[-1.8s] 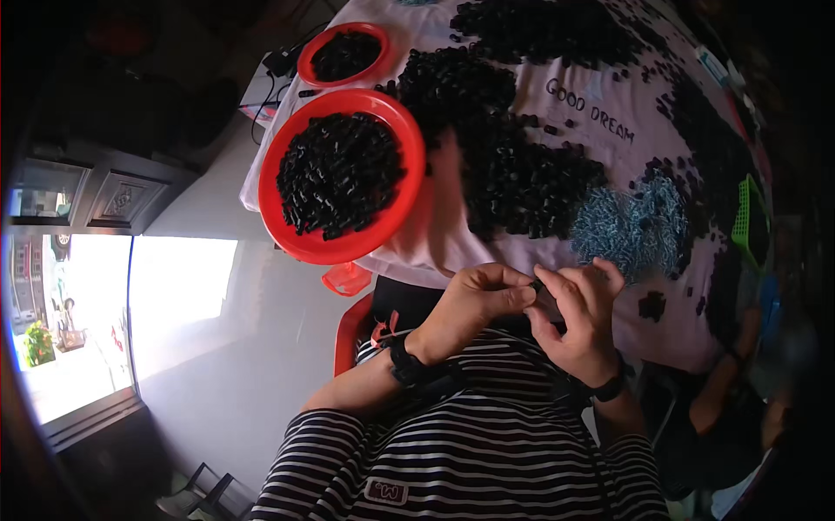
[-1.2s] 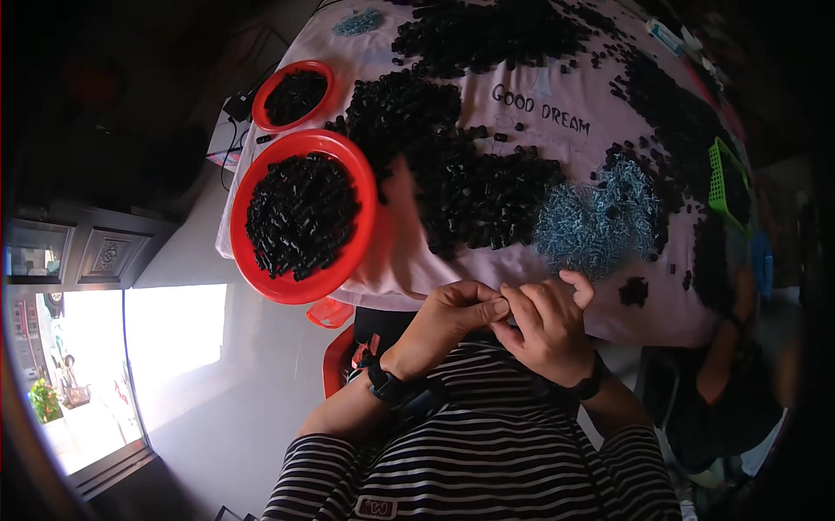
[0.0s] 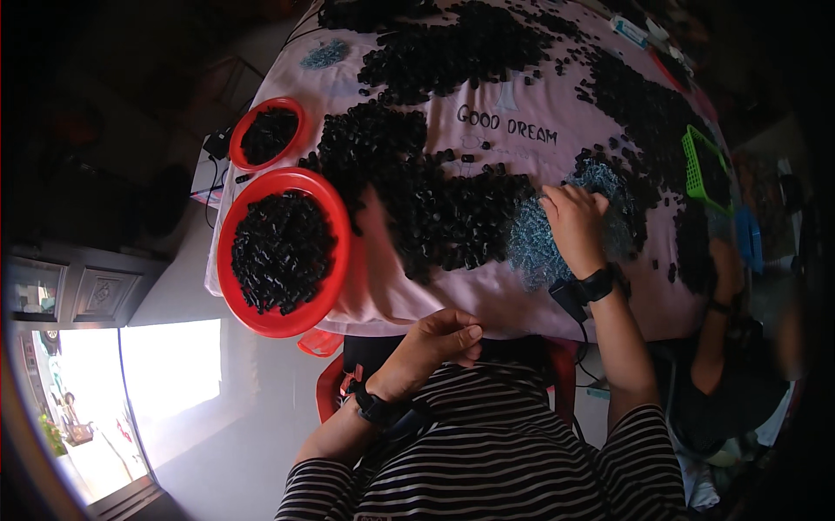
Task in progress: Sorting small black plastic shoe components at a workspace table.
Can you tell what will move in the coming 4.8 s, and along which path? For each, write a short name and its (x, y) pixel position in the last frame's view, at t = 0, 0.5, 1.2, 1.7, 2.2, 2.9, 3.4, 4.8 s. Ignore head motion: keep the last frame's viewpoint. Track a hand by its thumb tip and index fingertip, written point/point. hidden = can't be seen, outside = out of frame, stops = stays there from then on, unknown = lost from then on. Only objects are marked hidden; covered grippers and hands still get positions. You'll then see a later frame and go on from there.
left hand: (476, 329)/(479, 327) (477, 311)/(482, 318) (493, 270)/(494, 262) (483, 324)/(484, 325) (472, 322)/(484, 321) (474, 314)/(493, 308) (481, 317)/(490, 310) (479, 319)/(486, 316)
right hand: (546, 198)/(547, 191) (562, 223)/(567, 227) (548, 261)/(545, 253) (531, 275)/(513, 253) (545, 267)/(527, 250) (505, 308)/(501, 298) (500, 312)/(496, 304) (503, 269)/(488, 250)

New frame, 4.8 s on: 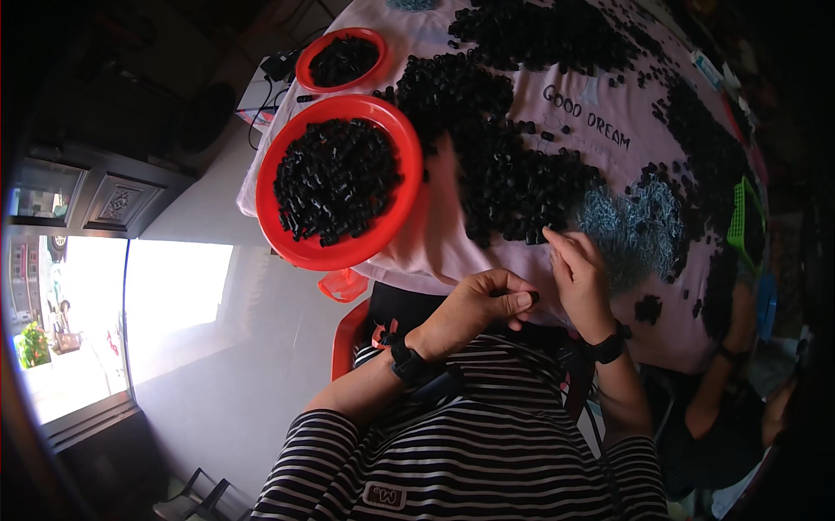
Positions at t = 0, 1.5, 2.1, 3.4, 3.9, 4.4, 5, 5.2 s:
small black plastic component: (534, 297) (524, 311) (527, 319) (531, 325) (525, 327) hidden hidden hidden
left hand: (529, 296)/(533, 296) (516, 312)/(528, 307) (521, 323)/(526, 314) (525, 322)/(526, 327) (521, 321)/(522, 330) (510, 303)/(523, 295) (492, 287)/(508, 297) (403, 221)/(396, 202)
right hand: (557, 254)/(548, 231) (558, 271)/(556, 260) (536, 319)/(540, 305) (529, 332)/(537, 308) (519, 336)/(529, 319) (573, 275)/(575, 275) (570, 261)/(575, 261) (579, 263)/(583, 264)

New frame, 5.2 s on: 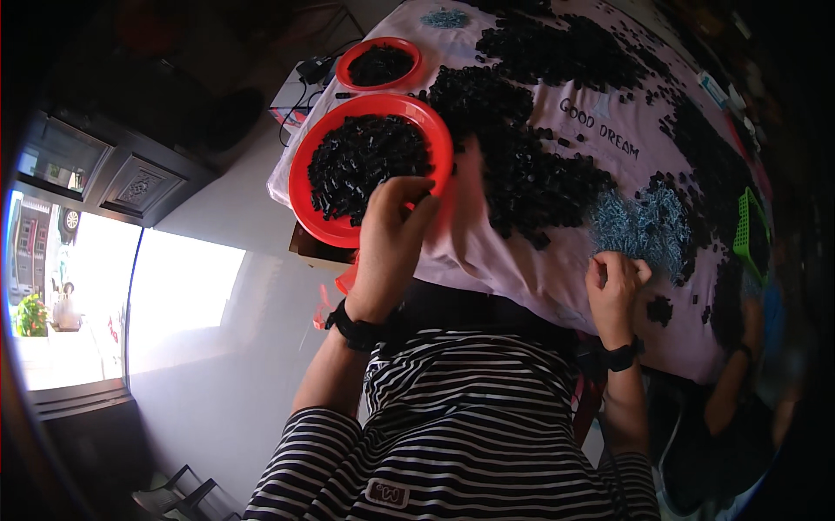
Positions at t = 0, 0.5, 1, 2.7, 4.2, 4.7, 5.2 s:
small black plastic component: hidden hidden (498, 229) (544, 301) (543, 312) (542, 298) (542, 300)
tiny black plastic cap: hidden hidden hidden hidden hidden (570, 289) (553, 295)
left hand: (433, 203)/(428, 187) (487, 216)/(490, 198) (503, 237)/(492, 222) (536, 301)/(541, 295) (539, 317)/(546, 309) (534, 302)/(545, 295) (536, 309)/(540, 298)
right hand: (593, 262)/(597, 262) (595, 262)/(598, 251) (595, 273)/(597, 262) (560, 303)/(560, 295) (535, 239)/(535, 231) (571, 292)/(572, 277) (557, 298)/(556, 284)

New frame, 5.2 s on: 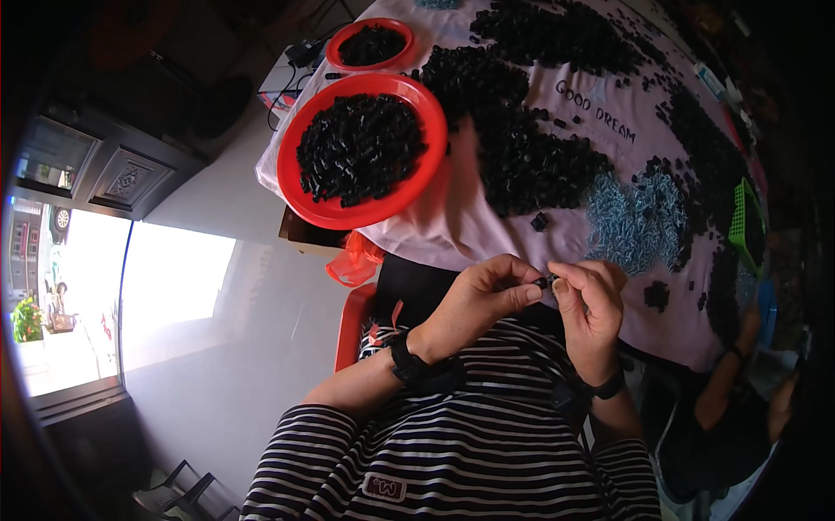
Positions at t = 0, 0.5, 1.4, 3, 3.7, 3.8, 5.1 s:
small black plastic component: (540, 283) (542, 279) (547, 284) (553, 297) hidden hidden (528, 259)
left hand: (534, 293)/(538, 281) (535, 292)/(536, 284) (540, 283)/(544, 292) (548, 292)/(549, 301) (547, 305)/(538, 317) (546, 302)/(540, 312) (517, 238)/(535, 263)
right hand: (556, 281)/(555, 266) (550, 288)/(549, 264) (543, 299)/(554, 268) (547, 308)/(565, 278) (541, 318)/(550, 304) (538, 315)/(550, 297) (565, 240)/(565, 221)

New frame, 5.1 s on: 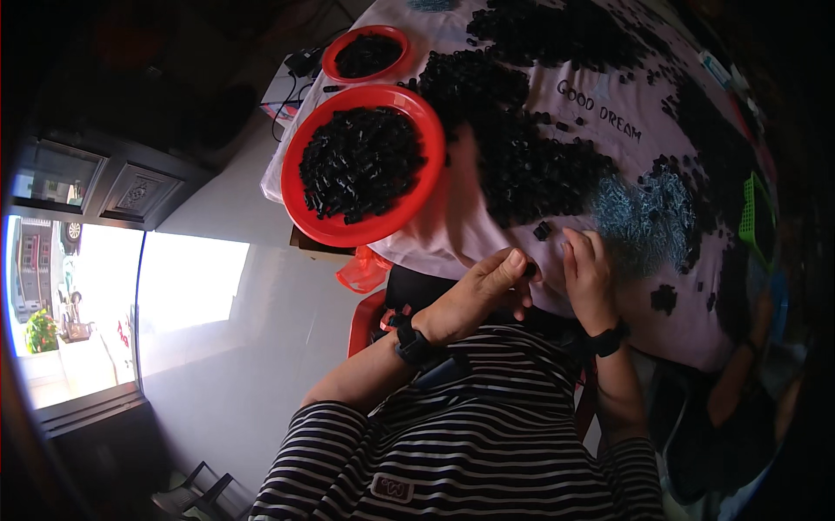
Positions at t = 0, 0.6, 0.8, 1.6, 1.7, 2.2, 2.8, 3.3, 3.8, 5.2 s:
left hand: (518, 251)/(537, 272) (505, 237)/(501, 228) (493, 223)/(486, 208) (511, 231)/(503, 220) (502, 211)/(491, 200) (497, 163)/(484, 161) (528, 196)/(522, 192) (500, 208)/(497, 198) (520, 216)/(522, 201) (528, 246)/(533, 258)
right hand: (569, 245)/(569, 227) (563, 252)/(561, 237) (562, 255)/(560, 239) (562, 257)/(559, 239) (562, 256)/(559, 239) (561, 254)/(560, 239) (560, 259)/(558, 240) (562, 256)/(561, 240) (574, 252)/(573, 241) (553, 224)/(551, 211)

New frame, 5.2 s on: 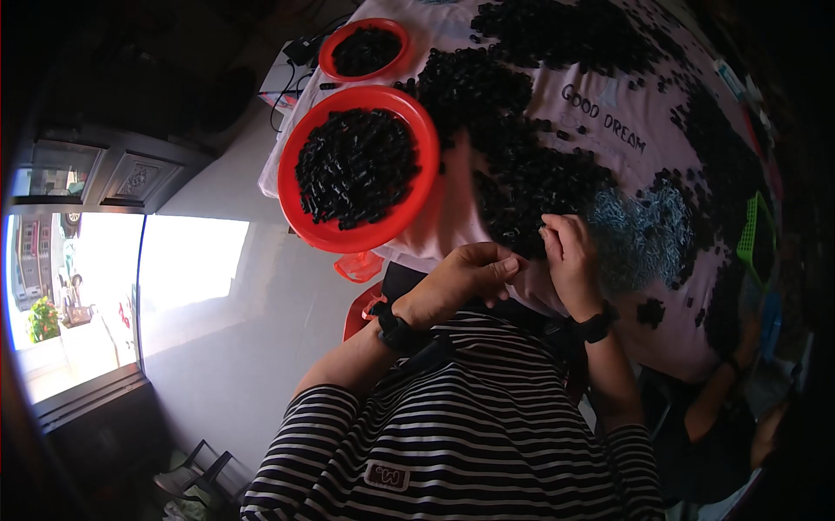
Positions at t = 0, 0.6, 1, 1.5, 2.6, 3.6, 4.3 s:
left hand: (516, 260)/(522, 268) (524, 268)/(536, 262) (524, 265)/(533, 264) (529, 272)/(532, 266) (526, 286)/(529, 280) (536, 281)/(540, 273) (537, 287)/(536, 275)
right hand: (545, 234)/(544, 223) (556, 267)/(556, 255) (555, 265)/(555, 253) (549, 273)/(548, 263) (549, 219)/(548, 205) (559, 273)/(559, 252) (548, 278)/(543, 261)

